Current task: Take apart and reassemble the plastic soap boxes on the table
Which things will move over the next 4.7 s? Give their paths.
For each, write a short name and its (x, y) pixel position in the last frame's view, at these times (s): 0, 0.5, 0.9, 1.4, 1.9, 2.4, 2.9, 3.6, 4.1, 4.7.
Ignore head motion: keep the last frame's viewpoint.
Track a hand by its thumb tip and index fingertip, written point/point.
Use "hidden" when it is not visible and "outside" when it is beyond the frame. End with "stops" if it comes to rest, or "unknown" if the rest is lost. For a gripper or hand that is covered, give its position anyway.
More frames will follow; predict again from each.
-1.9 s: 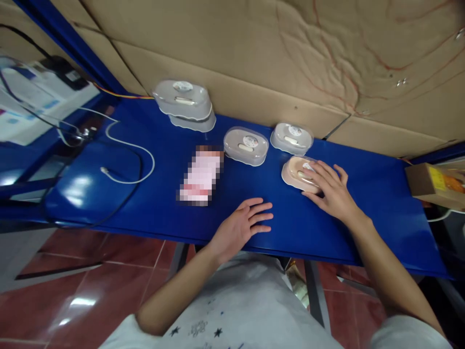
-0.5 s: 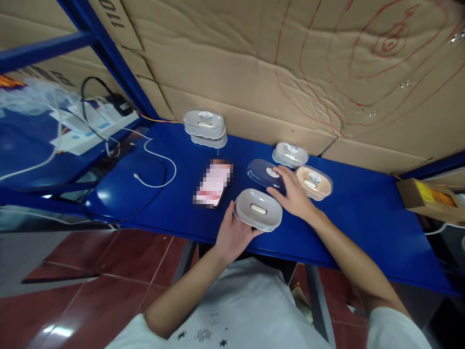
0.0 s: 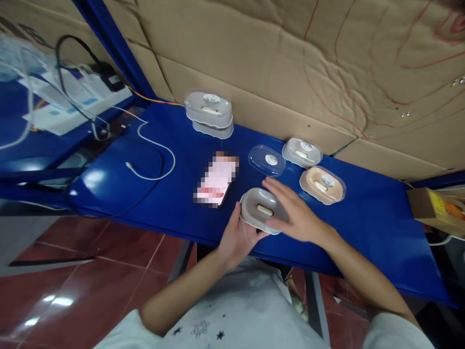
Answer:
clear soap box lid with sticker: (267, 160) (267, 160) (267, 160) (267, 160) (267, 160) (267, 160) (267, 160) (264, 156) (276, 198) (263, 209)
grey slotted soap box tray: (263, 210) (263, 197) (262, 179) (267, 181) (267, 181) (266, 180) (262, 204) (265, 213) stops
cream soap box base: (263, 212) (260, 223) (252, 221) (258, 220) (275, 222) (250, 228) (259, 209) (265, 215) stops
left hand: (241, 200)/(262, 195) (236, 216)/(240, 203) (253, 238)/(248, 211) (243, 239)/(241, 217) (225, 219)/(235, 209) (227, 215)/(247, 212) (233, 195)/(259, 196) (241, 199)/(262, 199) (241, 197)/(266, 197) (242, 197)/(267, 199)
right hand: (262, 220)/(261, 181) (266, 212)/(258, 191) (260, 198)/(256, 176) (265, 242)/(258, 234) (273, 249)/(270, 245) (268, 201)/(263, 185) (272, 229)/(266, 217) (264, 176)/(266, 155) (275, 216)/(274, 188) (262, 238)/(263, 202)

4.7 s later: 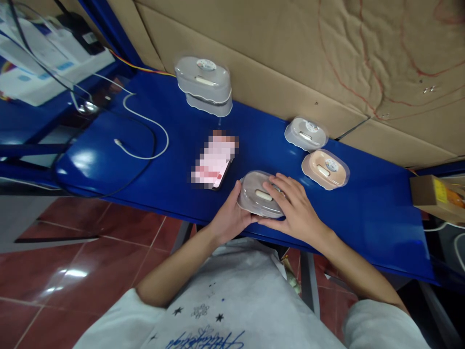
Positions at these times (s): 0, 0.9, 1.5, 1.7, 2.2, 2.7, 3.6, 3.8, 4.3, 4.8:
clear soap box lid with sticker: (263, 192) (266, 134) stops
grey slotted soap box tray: (262, 196) (265, 138) stops
cream soap box base: (262, 198) (265, 139) stops
clear soap box lid with sticker: (307, 133) (307, 132) (291, 183) (288, 187) (307, 149) (311, 147) stops
grey slotted soap box tray: (305, 137) (305, 136) (289, 188) (274, 207) (275, 205) (278, 201) (299, 167) (303, 169) (303, 169) (286, 185)
cream soap box base: (305, 138) (297, 166) (290, 190) (274, 209) (275, 207) (278, 204) (275, 206) (274, 204) (264, 218) (267, 210)
left hand: (241, 179)/(267, 182) (247, 184)/(269, 186) (253, 187)/(270, 185) (254, 187)/(270, 187) (254, 190)/(268, 189) (251, 185)/(266, 179) (263, 214)/(261, 185) (268, 213)/(268, 186) (247, 193)/(269, 199) (247, 183)/(271, 191)
right hand: (261, 221)/(264, 184) (290, 140)/(303, 114) (286, 200)/(291, 169) (282, 211)/(283, 173) (297, 164)/(299, 143) (277, 222)/(276, 184) (289, 190)/(289, 166) (268, 239)/(263, 208) (274, 255)/(268, 231) (291, 210)/(285, 194)

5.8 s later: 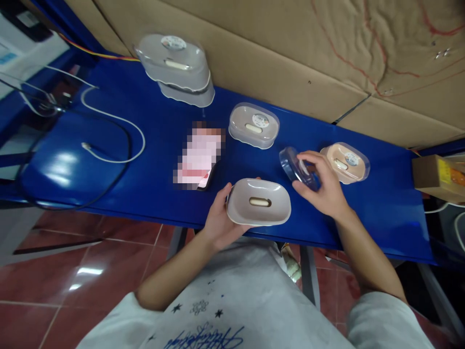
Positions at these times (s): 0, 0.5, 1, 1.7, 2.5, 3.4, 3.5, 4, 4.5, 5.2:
clear soap box lid with sticker: (299, 169) (254, 200) (263, 207) (259, 205) (254, 210) (251, 210) stops
grey slotted soap box tray: (259, 202) (253, 204) (261, 211) (257, 209) (253, 214) (249, 212) stops
cream soap box base: (259, 204) (250, 210) (257, 219) (248, 216) (242, 220) (240, 216) (241, 217) (241, 215) (240, 216) (242, 212)
left hand: (233, 181)/(261, 181) (235, 181)/(256, 186) (242, 183)/(267, 191) (237, 183)/(267, 190) (243, 182)/(268, 186) (241, 182)/(267, 187) (242, 182)/(268, 188) (241, 182)/(269, 187) (243, 184)/(268, 187) (245, 184)/(266, 187)
right hand: (290, 184)/(293, 158) (257, 229)/(248, 198) (269, 232)/(253, 207) (267, 233)/(257, 202) (264, 235)/(252, 218) (265, 236)/(253, 217) (265, 237)/(253, 219) (267, 237)/(256, 218) (268, 243)/(258, 227) (268, 242)/(255, 225)

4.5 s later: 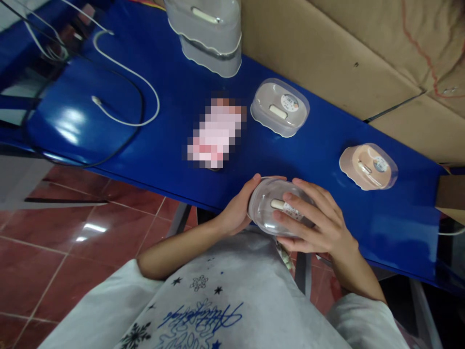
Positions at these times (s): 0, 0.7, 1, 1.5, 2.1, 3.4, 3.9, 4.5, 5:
clear soap box lid with sticker: (280, 206) (282, 205) (279, 203) (313, 154) (341, 110) stops
grey slotted soap box tray: (278, 207) (281, 205) (278, 205) (311, 158) (339, 115) stops
cream soap box base: (278, 207) (280, 206) (278, 206) (311, 160) (339, 116) stops
clear soap box lid with sticker: (371, 165) (371, 165) (371, 165) (371, 165) (361, 169) (324, 141) stops
peach slotted soap box tray: (366, 168) (366, 168) (366, 168) (366, 168) (357, 171) (293, 198) (301, 166) (305, 167) (305, 165)
cream soap box base: (365, 169) (365, 169) (365, 169) (365, 169) (357, 173) (269, 212) (271, 202) (273, 207) (263, 200)
left hand: (263, 172)/(287, 179) (265, 172)/(284, 179) (261, 170)/(283, 178) (267, 177)/(281, 169) (272, 185)/(287, 181) (247, 183)/(258, 170) (273, 219)/(282, 206) (229, 192)/(248, 182) (237, 174)/(264, 177)
right hand: (276, 237)/(271, 219) (276, 235)/(268, 217) (275, 231)/(268, 207) (304, 173)/(311, 144) (351, 188)/(376, 154) (288, 217)/(290, 184) (292, 187)/(296, 157) (271, 236)/(269, 227) (302, 191)/(298, 173)

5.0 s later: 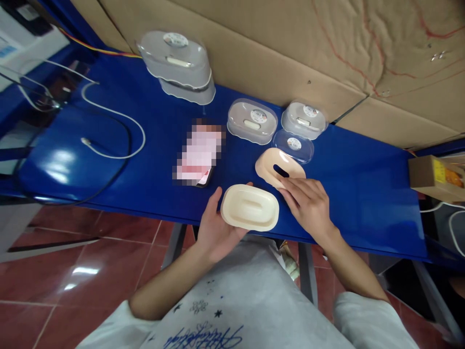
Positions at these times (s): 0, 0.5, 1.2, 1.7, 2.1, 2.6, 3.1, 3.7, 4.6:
clear soap box lid with sticker: (304, 118) (304, 118) (304, 118) (304, 118) (303, 119) (303, 139) (301, 139) (316, 124) (316, 124)
grey slotted soap box tray: (303, 123) (303, 123) (303, 123) (303, 123) (302, 124) (301, 144) (299, 145) (314, 128) (314, 128)
cream soap box base: (303, 124) (303, 124) (303, 124) (303, 124) (302, 125) (301, 146) (299, 147) (314, 129) (314, 129)
clear soap box lid with sticker: (294, 146) (294, 146) (279, 174) (255, 194) (261, 198) (262, 200) (262, 200) (274, 183) (307, 147)
peach slotted soap box tray: (280, 170) (253, 197) (256, 196) (253, 197) (259, 200) (261, 202) (260, 202) (270, 187) (305, 152)
cream soap box base: (250, 207) (253, 199) (256, 198) (253, 199) (259, 202) (260, 204) (260, 204) (271, 189) hidden
left hand: (223, 187)/(250, 186) (233, 180)/(254, 176) (235, 179)/(254, 176) (230, 180)/(257, 181) (233, 183)/(257, 183) (235, 184)/(258, 183) (235, 183)/(259, 184) (241, 187)/(257, 177) (235, 197)/(249, 183)
right hand: (285, 193)/(277, 177) (268, 225)/(256, 205) (280, 195)/(280, 170) (264, 225)/(257, 199) (295, 147)/(307, 116) (299, 153)/(307, 124) (293, 157)/(305, 125) (274, 208)/(273, 181) (250, 146)/(248, 113)

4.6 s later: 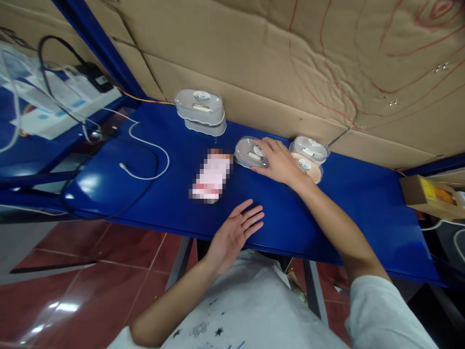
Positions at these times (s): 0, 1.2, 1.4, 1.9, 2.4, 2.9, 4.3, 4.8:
clear soap box lid with sticker: (252, 151) (261, 158) (261, 158) (261, 158) (261, 158) (261, 158) (254, 176) (253, 215)
grey slotted soap box tray: (251, 155) (249, 217) (249, 220) (261, 189) (264, 184) (264, 184) (247, 220) (251, 219)
cream soap box base: (252, 156) (249, 220) (249, 224) (250, 223) (254, 230) (238, 241) (246, 222) (251, 222)
left hand: (242, 211)/(254, 199) (223, 211)/(246, 205) (225, 217)/(249, 211) (244, 242)/(232, 211) (240, 247)/(240, 227) (200, 222)/(234, 218) (229, 211)/(242, 208) (227, 204)/(252, 207)
right hand: (254, 167)/(253, 141) (249, 246)/(242, 198) (249, 251)/(246, 201) (259, 210)/(256, 182) (257, 254)/(250, 222) (256, 270)/(251, 256) (251, 187)/(251, 167) (254, 239)/(248, 206)

